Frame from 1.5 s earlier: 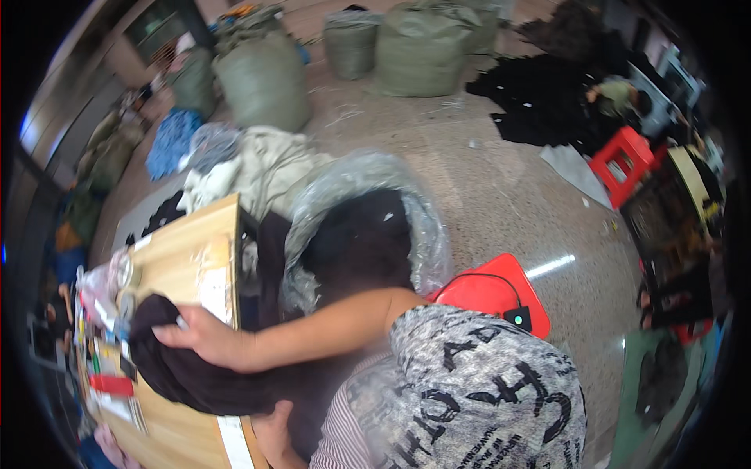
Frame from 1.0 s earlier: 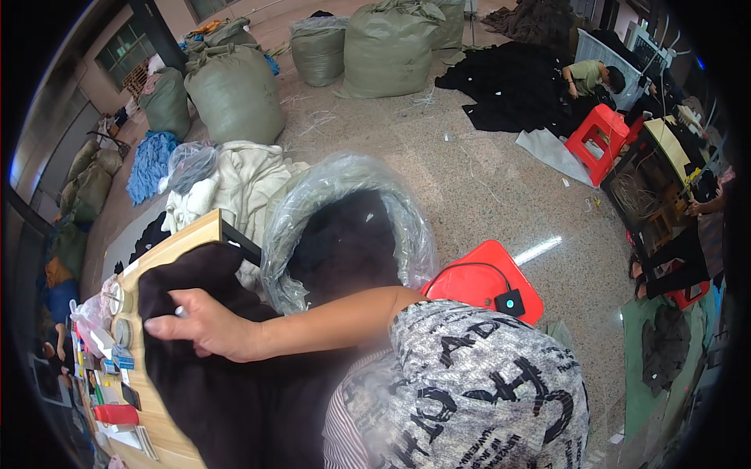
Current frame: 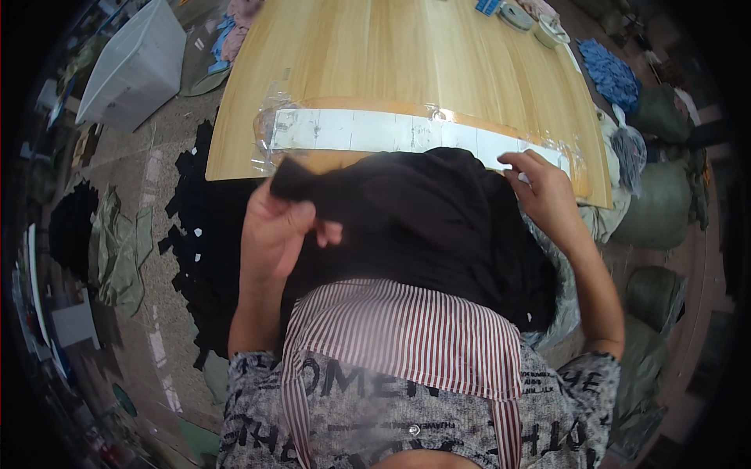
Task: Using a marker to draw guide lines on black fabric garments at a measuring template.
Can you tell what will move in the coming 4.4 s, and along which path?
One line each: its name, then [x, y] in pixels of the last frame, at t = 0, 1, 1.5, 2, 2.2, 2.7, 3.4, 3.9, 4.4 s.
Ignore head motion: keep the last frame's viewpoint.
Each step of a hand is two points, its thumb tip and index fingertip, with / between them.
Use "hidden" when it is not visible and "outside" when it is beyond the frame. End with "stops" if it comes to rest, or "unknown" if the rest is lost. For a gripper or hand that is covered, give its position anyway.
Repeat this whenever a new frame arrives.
white marker pen: hidden [540, 132] [641, 229] [539, 157] [463, 146] [468, 147] [491, 154] [429, 130] [414, 123]
black garment: [411, 229] [445, 195] [472, 213] [393, 194] [391, 213] [393, 200] [431, 202] [412, 208] [410, 208]
left hand: [324, 209]/[329, 174] [414, 144]/[413, 127] [476, 175]/[478, 151] [285, 129]/[292, 119] [309, 156]/[311, 152] [312, 135]/[313, 133] [421, 181]/[411, 145] stops
right hand: [507, 189]/[505, 171] [517, 121]/[522, 122] [609, 236]/[613, 213] [521, 160]/[510, 164] [445, 142]/[449, 141] [451, 142]/[458, 140] [476, 150]/[478, 146] [431, 122]/[422, 131] [408, 126]/[413, 127]

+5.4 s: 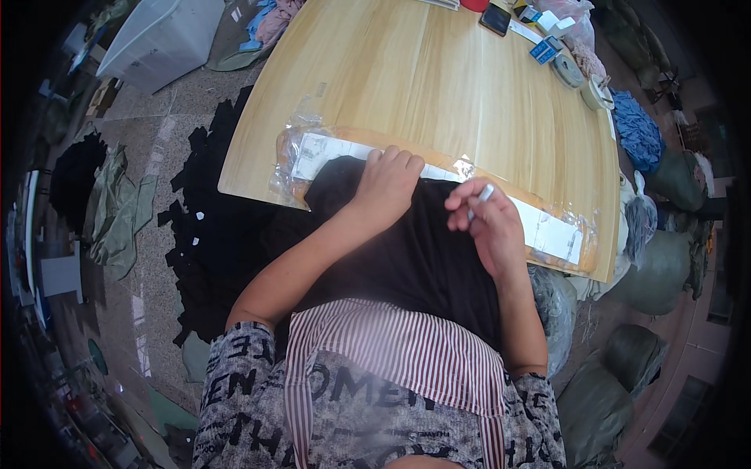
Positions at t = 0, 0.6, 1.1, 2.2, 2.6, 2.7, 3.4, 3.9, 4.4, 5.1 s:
white marker pen: [481, 199] [525, 322] hidden [452, 202] [448, 198] [447, 196] [440, 187] [422, 168] [394, 157] [502, 170]
black garment: [417, 252] [457, 301] [562, 189] [451, 131] [455, 138] [457, 138] [452, 137] [446, 132] [448, 127] [209, 69]
left hand: [406, 177]/[413, 174] [465, 269]/[494, 259] [522, 65]/[526, 64] [327, 164]/[331, 162] [391, 202]/[398, 185] [413, 218]/[421, 188] [419, 227]/[431, 198] [422, 225]/[432, 193] [423, 221]/[431, 189] [172, 198]/[176, 197]
right hand: [476, 189]/[460, 193] [501, 326]/[500, 320] [639, 125]/[641, 115] [455, 201]/[444, 188] [456, 200]/[443, 185] [455, 202]/[446, 188] [431, 187]/[431, 182] [410, 171]/[413, 167] [388, 163]/[396, 162] [505, 162]/[495, 160]

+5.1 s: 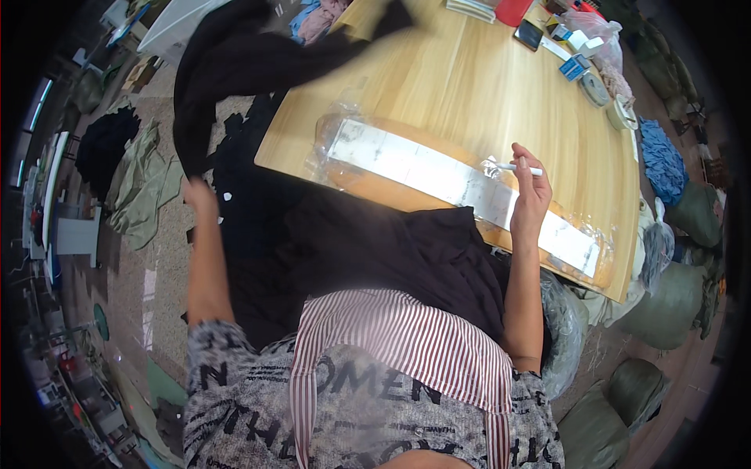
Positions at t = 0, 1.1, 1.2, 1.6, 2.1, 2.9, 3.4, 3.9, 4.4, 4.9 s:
white marker pen: [521, 169] [477, 269] [458, 271] [474, 258] [475, 255] [598, 216] [533, 244] [466, 268] [403, 235] [387, 188]
black garment: hidden [415, 268] [407, 264] [404, 265] [401, 265] [491, 261] [480, 280] [423, 286] [381, 283] [392, 283]
left hand: [195, 179]/[198, 179] [393, 210]/[428, 147] [389, 203]/[438, 139] [371, 207]/[426, 136] [371, 208]/[424, 137] [373, 290]/[411, 253] [322, 276]/[343, 250] [370, 247]/[359, 238] [178, 215]/[197, 176] [328, 239]/[327, 229]
right hand: [523, 161]/[514, 160] [456, 284]/[466, 278] [439, 284]/[448, 280] [453, 270]/[458, 263] [454, 267]/[455, 258] [586, 206]/[577, 202] [602, 288]/[593, 282] [445, 278]/[443, 279] [379, 262]/[376, 265] [363, 200]/[370, 193]

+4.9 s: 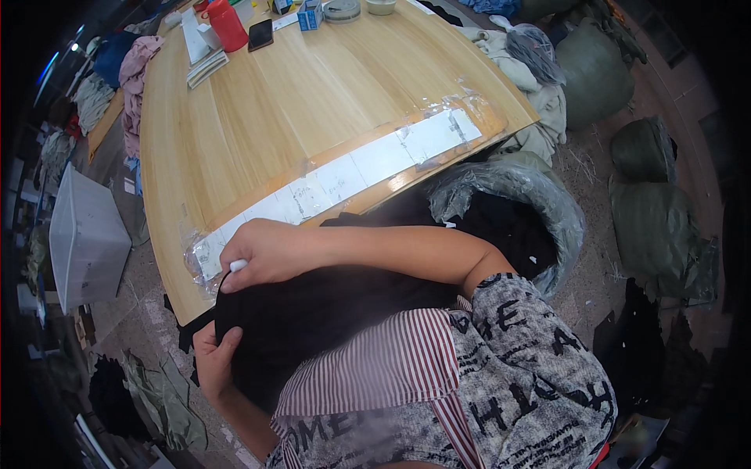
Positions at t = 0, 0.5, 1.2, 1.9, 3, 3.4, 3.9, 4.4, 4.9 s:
white marker pen: [237, 266] [321, 207] [306, 195] [318, 188] [301, 190] [277, 172] [259, 208] [289, 198] [316, 250]
black garment: [311, 317] [289, 291] [307, 270] [317, 267] [322, 265] [326, 267] [318, 268] [308, 270] [292, 284]
left hand: [241, 329]/[244, 321] [214, 289]/[216, 280] [217, 252]/[212, 262] [298, 239]/[293, 228] [307, 235]/[308, 226] [308, 235]/[308, 221] [305, 237]/[306, 208] [274, 213]/[269, 209] [276, 280]/[275, 252]
right hand: [227, 290]/[233, 278] [300, 232]/[310, 236] [306, 196]/[306, 181] [309, 191]/[319, 184] [290, 195]/[294, 192] [264, 184]/[271, 182] [254, 219]/[258, 213] [276, 184]/[272, 203] [300, 266]/[296, 273]

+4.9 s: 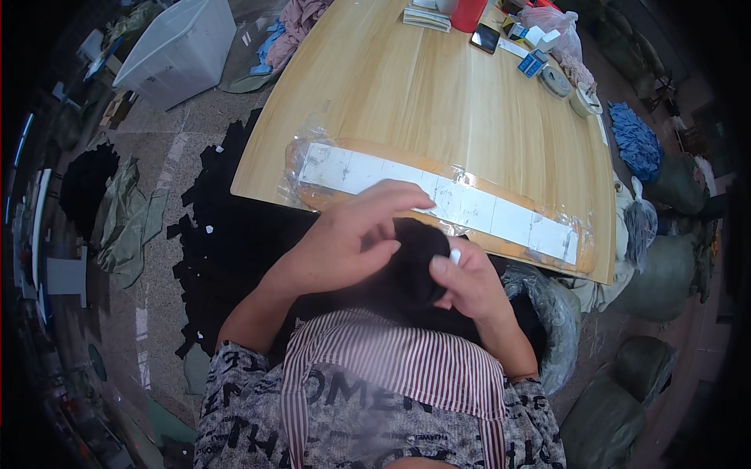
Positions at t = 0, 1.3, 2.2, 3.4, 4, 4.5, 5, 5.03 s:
white marker pen: [454, 257] [461, 193] hidden [430, 190] [391, 179] [460, 170] [472, 54] [451, 67]
black garment: [411, 264] [461, 125] [453, 137] [455, 140] [445, 135] [450, 129] [263, 86] [236, 105]
left hand: [400, 249]/[420, 228] [347, 134]/[351, 131] [325, 174]/[330, 169] [422, 248]/[425, 198] [426, 246]/[427, 209] [425, 204]/[426, 193] [162, 148]/[163, 153] [169, 184]/[168, 187]
right hand: [433, 257]/[418, 257] [460, 193]/[457, 183] [451, 212]/[443, 199] [422, 190]/[424, 188] [384, 182]/[384, 176] [461, 160]/[452, 167] [495, 54]/[460, 47] [482, 60]/[444, 56]

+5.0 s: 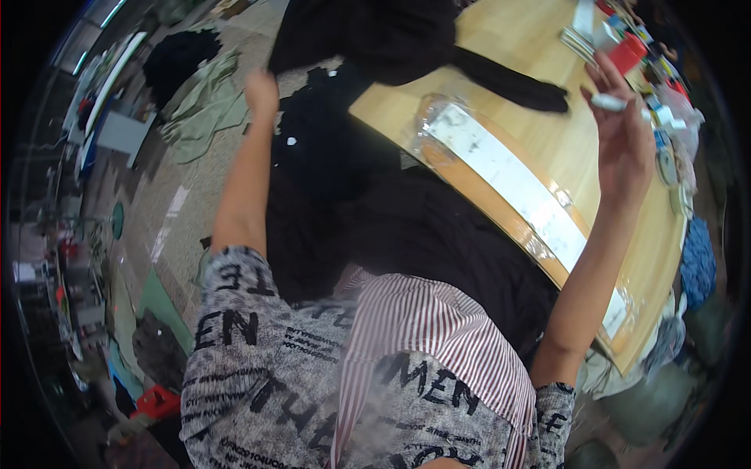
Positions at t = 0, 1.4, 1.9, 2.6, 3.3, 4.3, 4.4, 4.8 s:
white marker pen: [610, 103] [532, 260] [591, 259] [555, 260] [517, 260] [537, 233] [535, 230] [494, 239]
black garment: hidden [456, 246] [482, 257] [625, 314] [483, 248] [460, 237] [464, 236] [455, 224]
left hand: [276, 77]/[274, 80] [391, 221]/[401, 197] [365, 234]/[360, 233] [504, 231]/[534, 203] [479, 148]/[459, 140] [424, 181]/[438, 204] [425, 164]/[442, 183] [442, 153]/[475, 148]
right hand: [638, 113]/[608, 90] [502, 254]/[503, 257] [573, 247]/[566, 246] unknown

